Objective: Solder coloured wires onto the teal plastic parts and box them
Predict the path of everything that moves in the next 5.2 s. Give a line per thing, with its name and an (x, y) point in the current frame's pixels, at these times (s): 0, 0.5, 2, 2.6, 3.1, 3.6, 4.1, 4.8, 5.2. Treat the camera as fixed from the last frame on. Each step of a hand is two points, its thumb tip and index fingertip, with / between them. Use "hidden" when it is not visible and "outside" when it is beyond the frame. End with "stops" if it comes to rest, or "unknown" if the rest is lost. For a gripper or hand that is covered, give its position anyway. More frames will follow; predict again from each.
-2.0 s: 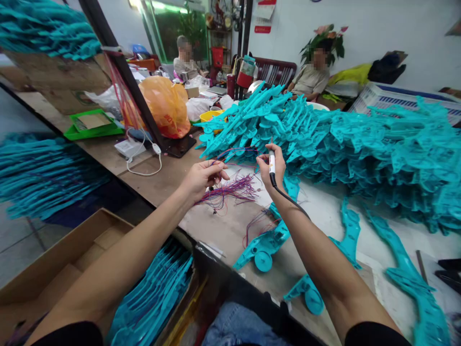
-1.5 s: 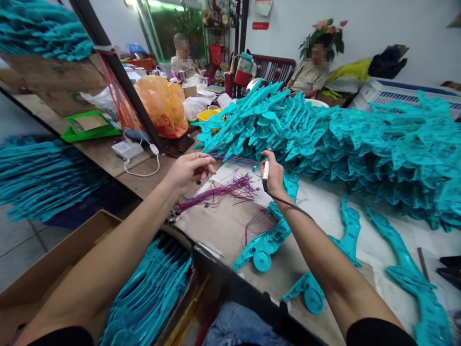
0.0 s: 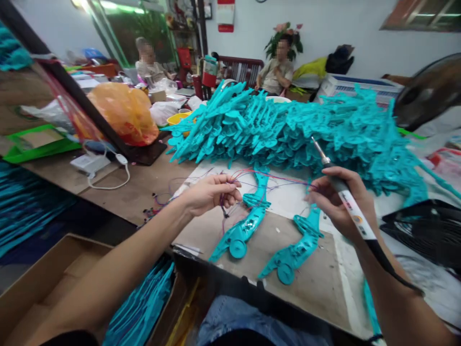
white-handled soldering iron: (347, 199) (456, 308) outside outside outside outside outside (360, 296) (356, 291)
red and blue wire pair: (272, 177) (334, 255) (307, 251) (308, 248) (311, 243) (310, 246) (309, 247) (318, 248) (314, 247)
left hand: (240, 187)/(236, 188) (291, 221)/(285, 226) (323, 271)/(307, 271) (319, 268)/(310, 269) (320, 264)/(313, 264) (320, 267)/(314, 270) (318, 268)/(314, 269) (316, 267)/(314, 268) (311, 265)/(311, 262)
right hand: (308, 195)/(323, 171) (399, 290)/(407, 265) (448, 334)/(430, 322) (430, 319)/(415, 309) (425, 321)/(413, 308) (365, 316)/(361, 305) (356, 316)/(355, 305) (334, 270)/(341, 254) (333, 266)/(336, 251)

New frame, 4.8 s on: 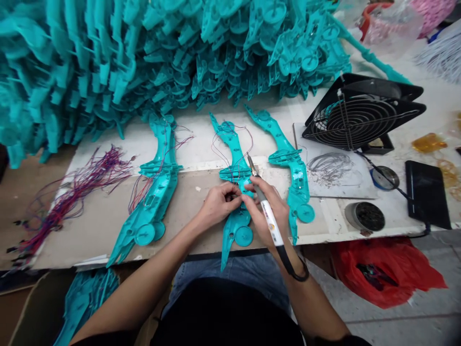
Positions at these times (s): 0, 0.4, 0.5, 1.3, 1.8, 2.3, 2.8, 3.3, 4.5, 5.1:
white-handled soldering iron: (267, 211) (264, 208) (266, 216) (290, 272) (283, 270) (284, 268) (286, 269) (333, 241) (307, 193) (281, 198)
red and blue wire pair: (234, 179) (231, 180) (229, 186) (230, 189) (229, 190) (229, 190) (229, 190) (227, 193) (229, 179) hidden
teal plastic bow-shaped part: (239, 177) (239, 177) (239, 177) (239, 177) (239, 177) (239, 177) (239, 177) (239, 177) (233, 179) (151, 164)
teal plastic bow-shaped part: (290, 161) (290, 161) (290, 161) (290, 161) (290, 161) (290, 161) (290, 161) (290, 161) (290, 161) (267, 160)
left hand: (241, 198)/(240, 199) (235, 198)/(237, 194) (233, 200)/(234, 186) (232, 213)/(231, 215) (231, 212)/(230, 214) (230, 213)/(229, 214) (230, 212)/(229, 214) (215, 203)/(219, 194) (236, 215)/(228, 182) (145, 197)/(139, 167)
right hand: (245, 196)/(248, 177) (245, 193)/(245, 175) (247, 199)/(248, 182) (264, 242)/(256, 238) (258, 240)/(249, 236) (261, 241)/(251, 236) (261, 240)/(252, 234) (310, 214)/(307, 199) (288, 184)/(292, 166) (260, 186)/(269, 168)

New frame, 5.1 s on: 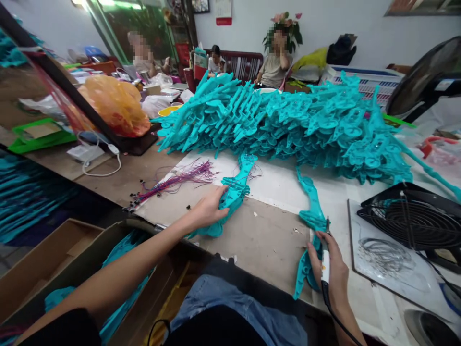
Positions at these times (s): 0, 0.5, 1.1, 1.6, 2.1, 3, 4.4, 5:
white-handled soldering iron: (326, 261) (313, 232) (311, 230) (308, 239) (322, 231) (351, 215) (323, 259) (314, 264)
red and blue wire pair: hidden hidden (156, 165) (155, 98) (210, 86) (288, 223) (290, 234) (289, 238)
teal plastic bow-shaped part: (315, 223) (305, 210) (304, 209) (302, 213) (302, 226) stops
left hand: (226, 209)/(230, 188) (197, 177)/(196, 169) (149, 162)/(150, 168) (130, 55)/(136, 68) outside/(187, 35) (272, 244)/(266, 253) (281, 238)/(274, 251) (286, 244)/(288, 236)
right hand: (308, 242)/(318, 230) (296, 222)/(307, 208) (293, 222)/(303, 210) (293, 223)/(303, 213) (302, 206)/(314, 190) (323, 205)/(323, 190) (301, 239)/(307, 227) (298, 246)/(300, 234)

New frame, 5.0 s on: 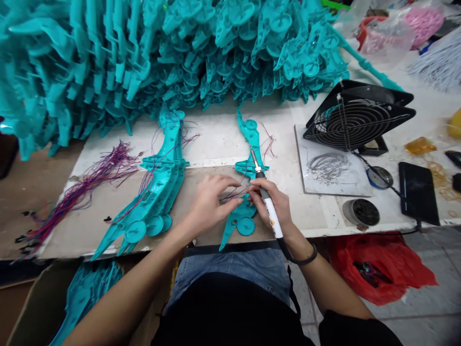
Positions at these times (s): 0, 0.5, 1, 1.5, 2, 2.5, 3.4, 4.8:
white-handled soldering iron: (269, 206) (280, 201) (299, 212) (300, 246) (298, 248) (282, 224) (308, 242) (295, 253)
red and blue wire pair: (241, 189) (252, 179) (256, 165) (257, 165) (257, 165) (258, 164) (254, 165) (253, 166)
left hand: (240, 197)/(240, 187) (243, 185)/(242, 187) (251, 191)/(249, 193) (252, 193)/(249, 194) (251, 192)/(249, 195) (251, 192)/(249, 195) (251, 197)/(247, 200) (250, 198)/(248, 201)
right hand: (252, 194)/(250, 181) (263, 186)/(263, 174) (280, 197)/(280, 181) (277, 223)/(272, 217) (277, 226)/(271, 216) (266, 209)/(268, 194) (283, 219)/(280, 208) (273, 229)/(267, 221)

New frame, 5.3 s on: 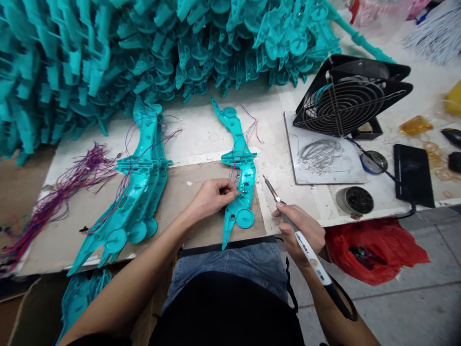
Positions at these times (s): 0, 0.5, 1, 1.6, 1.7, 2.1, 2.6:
white-handled soldering iron: (300, 239) (290, 230) (273, 223) (268, 223) (277, 221) (285, 210) (275, 211)
red and blue wire pair: (239, 158) (241, 158) (235, 172) (230, 170) (230, 170) (233, 157) hidden
teal plastic bow-shaped part: (241, 161) (241, 161) (241, 161) (241, 161) (241, 161) (232, 164) (70, 173)
left hand: (237, 193)/(236, 197) (238, 192)/(236, 189) (217, 200)/(216, 201) (219, 219)/(213, 213) (221, 209)/(207, 191) (242, 194)/(232, 168) (130, 199)/(127, 172)
right hand: (279, 224)/(277, 204) (272, 212)/(271, 199) (258, 209)/(258, 193) (251, 206)/(251, 193) (259, 202)/(261, 188) (267, 191)/(273, 177) (255, 193)/(261, 178)

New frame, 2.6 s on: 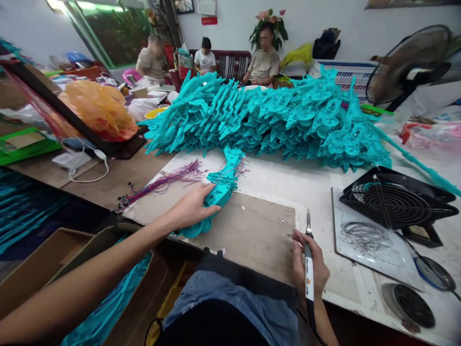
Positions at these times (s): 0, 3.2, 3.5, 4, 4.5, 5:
white-handled soldering iron: (309, 266) (262, 213) (269, 229) (283, 257) (280, 256) (280, 259)
teal plastic bow-shaped part: (222, 183) (64, 240) (60, 249) (82, 251) (100, 252) (100, 252)
small stack of wired teal plastic parts: (225, 193) (122, 237) (119, 242) (111, 259) (100, 284) (100, 284)
left hand: (218, 205)/(219, 189) (112, 238)/(117, 233) (107, 241)/(116, 237) unknown
right hand: (295, 242)/(301, 232) (248, 211)/(255, 194) unknown

